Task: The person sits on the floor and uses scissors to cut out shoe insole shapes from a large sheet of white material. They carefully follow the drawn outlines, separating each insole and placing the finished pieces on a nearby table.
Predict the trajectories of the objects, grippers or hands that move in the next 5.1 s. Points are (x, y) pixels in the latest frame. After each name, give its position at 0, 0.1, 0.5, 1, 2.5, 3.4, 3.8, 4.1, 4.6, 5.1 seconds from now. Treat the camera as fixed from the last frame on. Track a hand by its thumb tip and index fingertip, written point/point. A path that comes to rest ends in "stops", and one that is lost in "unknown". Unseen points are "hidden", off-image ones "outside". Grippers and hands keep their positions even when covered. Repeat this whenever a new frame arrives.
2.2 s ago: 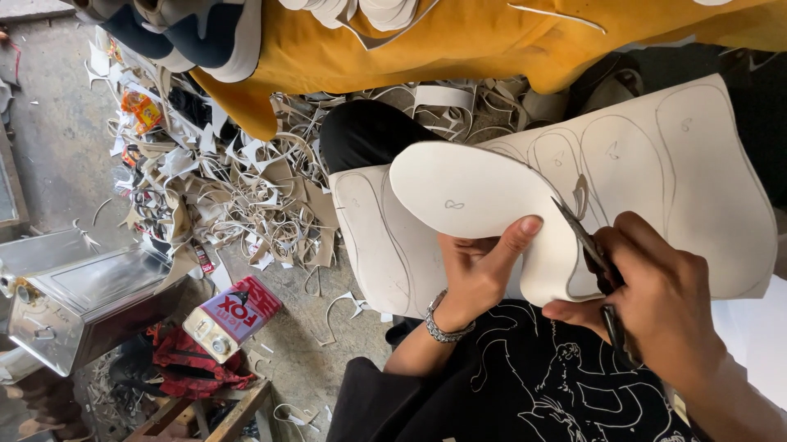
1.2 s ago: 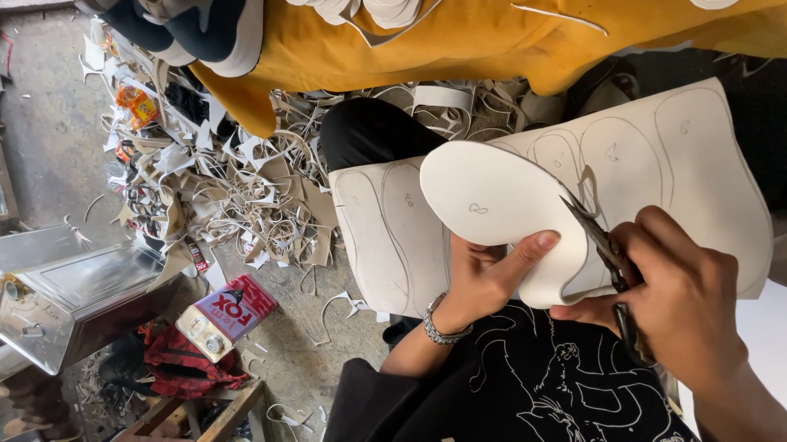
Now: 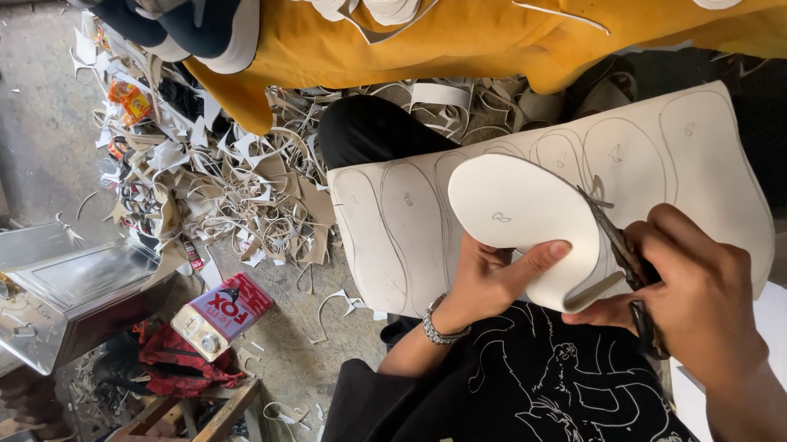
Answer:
black-handled scissors: (626, 258) (624, 257) (616, 255) (611, 250) (604, 252) (692, 174) (649, 172) (658, 172) (695, 146) (709, 129)
white cut-out insole marked 8: (535, 219) (530, 218) (525, 212) (522, 211) (531, 237) (506, 178) outside outside outside outside
small white offcut scrap: hidden hidden hidden hidden hidden (560, 170) (570, 219) stops
left hand: (564, 249)/(561, 226) (560, 245)/(557, 226) (556, 246)/(544, 244) (552, 246)/(545, 237) (544, 215)/(537, 220) (504, 175)/(491, 151) outside outside outside outside
right hand: (558, 314)/(630, 257) (557, 318)/(628, 254) (556, 311)/(619, 247) (553, 308)/(619, 254) (539, 317)/(624, 258) (680, 179)/(633, 189) (694, 161)/(593, 173) (696, 159)/(604, 171) (727, 143)/(633, 160) (729, 124)/(651, 139)

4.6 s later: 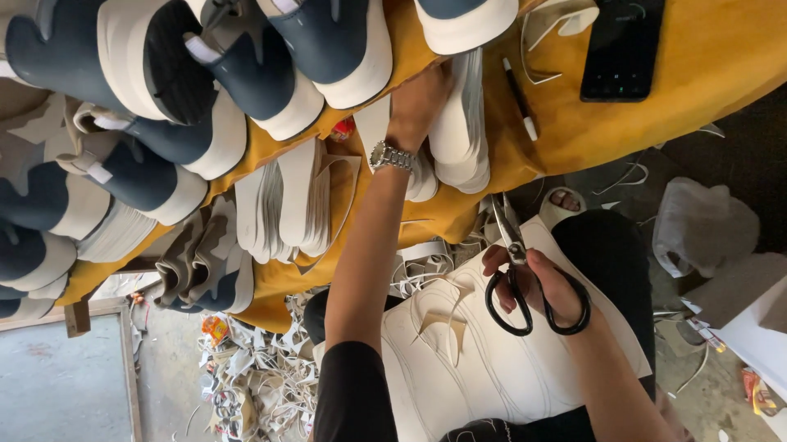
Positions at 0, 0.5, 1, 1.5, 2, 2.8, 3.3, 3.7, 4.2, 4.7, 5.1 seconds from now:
black-handled scissors: (519, 258) (528, 242) (550, 234) (525, 244) (529, 248) (565, 240) (686, 337) (660, 350) (659, 317) (665, 327) (692, 426)
white cut-out insole marked 8: (455, 110) (478, 99) (488, 103) hidden hidden hidden hidden hidden hidden hidden hidden
large white sheet with insole outlines: (486, 344) (486, 344) (486, 344) (486, 344) (486, 344) (441, 336) (455, 334) (472, 316) (475, 307) (477, 310) (472, 316)
left hand: (452, 70)/(444, 87) (524, 50)/(493, 33) (481, 224)/(467, 186) (368, 265)/(375, 263) (423, 301)/(416, 277) (550, 416)/(555, 357) (538, 393)/(543, 354) (576, 402)/(589, 387) (558, 389)/(567, 405) (577, 392)/(580, 376) (563, 370)/(592, 419)
right hand: (531, 253)/(491, 275) (534, 239)/(500, 256) (586, 224)/(521, 236) (554, 233)/(501, 244) (562, 241)/(507, 245) (583, 240)/(546, 233) (636, 323)/(644, 313) (625, 329)/(666, 372) (629, 317)/(661, 341) (632, 323)/(673, 348) (655, 428)/(657, 413)

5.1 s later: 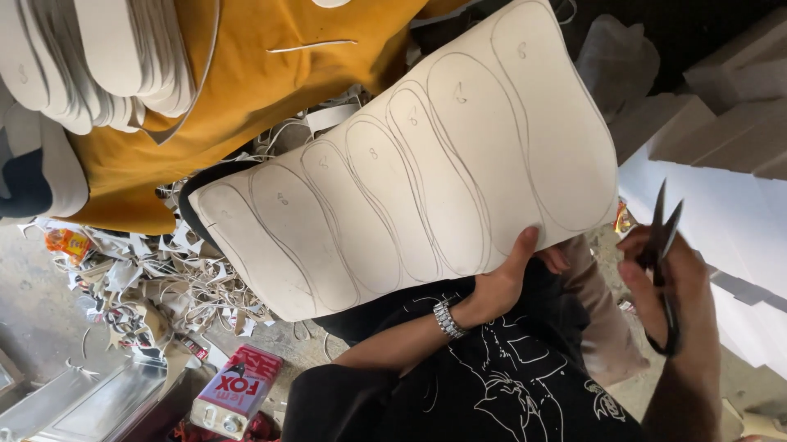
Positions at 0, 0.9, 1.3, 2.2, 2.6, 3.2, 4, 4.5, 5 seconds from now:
black-handled scissors: (658, 255) (578, 283) (578, 281) (580, 280) (581, 279) (581, 274) (579, 267) (577, 264) (578, 257)
left hand: (533, 226)/(560, 270) (562, 238)/(547, 275) (494, 218)/(510, 216) (539, 238)/(558, 240) (528, 232)/(559, 233) (553, 247)/(565, 238) (550, 237)/(560, 231) (554, 237)/(541, 251) (555, 251)/(560, 242)
right hand: (622, 265)/(622, 250) (560, 304)/(561, 291) (557, 299)/(567, 303) (552, 293)/(565, 284) (554, 288)/(565, 282) (560, 278)/(562, 282) (558, 271)/(549, 270) (551, 266)/(554, 269) (553, 258)/(559, 265)

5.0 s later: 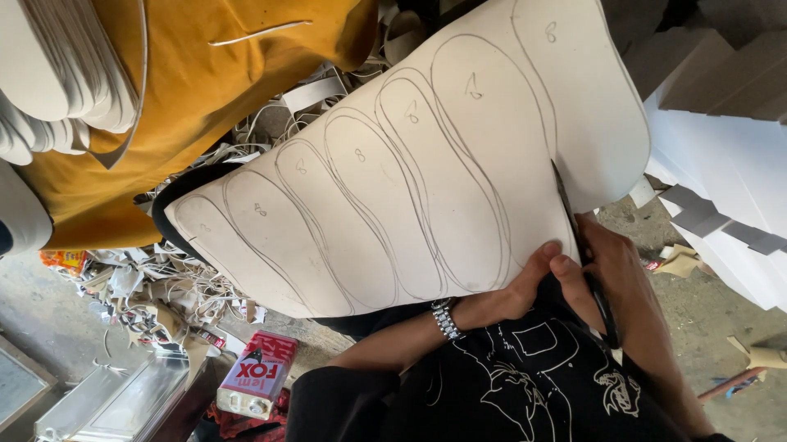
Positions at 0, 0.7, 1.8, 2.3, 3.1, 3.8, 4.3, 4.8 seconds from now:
black-handled scissors: (579, 246) (574, 239) (575, 235) (578, 225) (580, 208) (581, 186) (586, 172) (590, 156)
large white sheet with insole outlines: (422, 182) (433, 170) (428, 180) (427, 178) (419, 181) (413, 181) (421, 175) (420, 176)
left hand: (553, 243)/(559, 228) (522, 245)/(534, 203) (521, 238)/(554, 214) (531, 239)/(560, 216) (515, 253)/(558, 221) (519, 248)/(562, 220) (533, 237)/(567, 216) (538, 239)/(573, 213)
right hand: (551, 253)/(560, 252) (540, 248)/(546, 224) (549, 255)/(557, 239) (550, 241)/(557, 217) (549, 212)/(565, 215) (542, 185)/(570, 202) (548, 179)/(578, 182) (550, 166)/(573, 146)

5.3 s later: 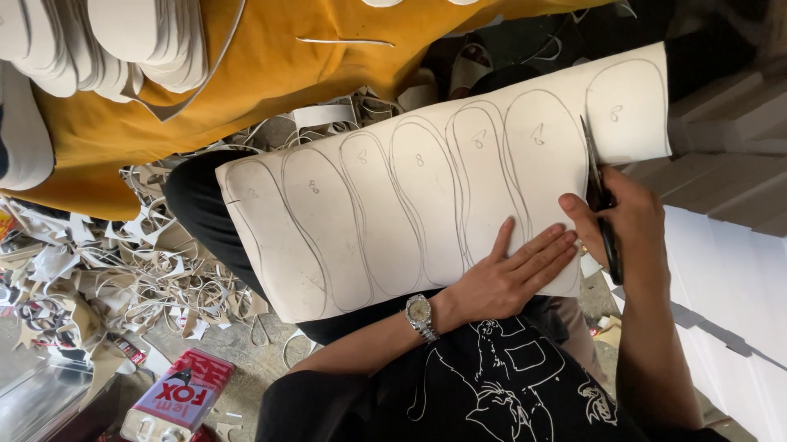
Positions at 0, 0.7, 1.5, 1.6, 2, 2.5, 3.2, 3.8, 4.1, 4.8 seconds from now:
black-handled scissors: (598, 194) (601, 183) (600, 161) (597, 157) (597, 167) (594, 169) (597, 166) (601, 177) (600, 169) (764, 253)
large white sheet with insole outlines: (451, 196) (445, 199) (417, 204) (416, 204) (435, 233) stops
white strip with one insole outline: hidden hidden (627, 92) (627, 92) (627, 92) (637, 106) (661, 101) (664, 93) (680, 88) (594, 219)
left hand: (536, 269)/(573, 250) (539, 271)/(576, 251) (537, 273)/(575, 251) (536, 273)/(575, 252) (613, 237)/(594, 178) (622, 84)/(636, 70) (632, 92)/(637, 78) (630, 96)/(629, 99) (635, 87)/(636, 87) (604, 172)/(636, 159)
right hand: (561, 195)/(597, 211) (567, 186)/(593, 197) (555, 158)/(596, 181) (554, 156)/(591, 167) (560, 167)/(591, 170) (541, 179)/(604, 176) (539, 182)/(607, 169) (547, 192)/(614, 185) (547, 181)/(597, 144) (681, 250)/(683, 216)

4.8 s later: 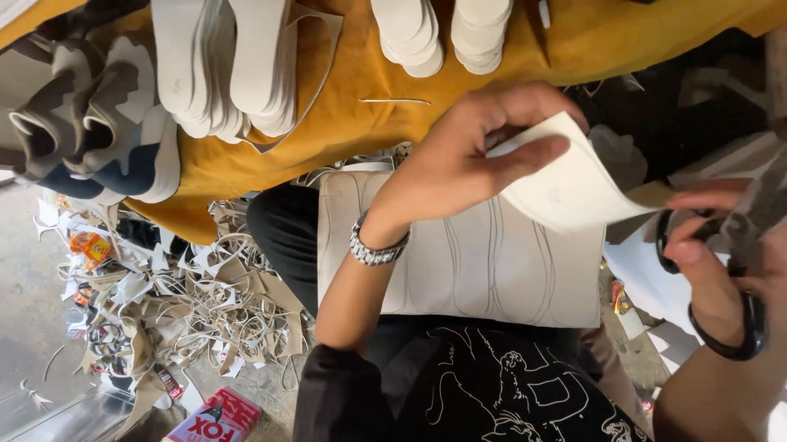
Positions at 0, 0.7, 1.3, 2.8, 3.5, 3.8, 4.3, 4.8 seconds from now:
black-handled scissors: (738, 239) (520, 228) (499, 282) (484, 272) (465, 277) (471, 285) (478, 291) (481, 298)
white strip with one insole outline: (566, 182) (436, 212) (408, 250) (403, 249) (414, 288) (420, 294) (415, 286) (414, 280)
left hand: (566, 147)/(586, 137) (432, 230)/(419, 222) (402, 233)/(387, 223) (373, 222)/(364, 224) (384, 231)/(362, 228) (398, 230)/(374, 228) (393, 226)/(367, 235) (397, 232)/(371, 243)
right hand: (667, 240)/(669, 217) (476, 241)/(495, 246) (484, 285)/(478, 267) (460, 303)/(480, 285) (452, 300)/(468, 297) (455, 307)/(470, 303) (449, 311)/(486, 303) (450, 317)/(482, 300)

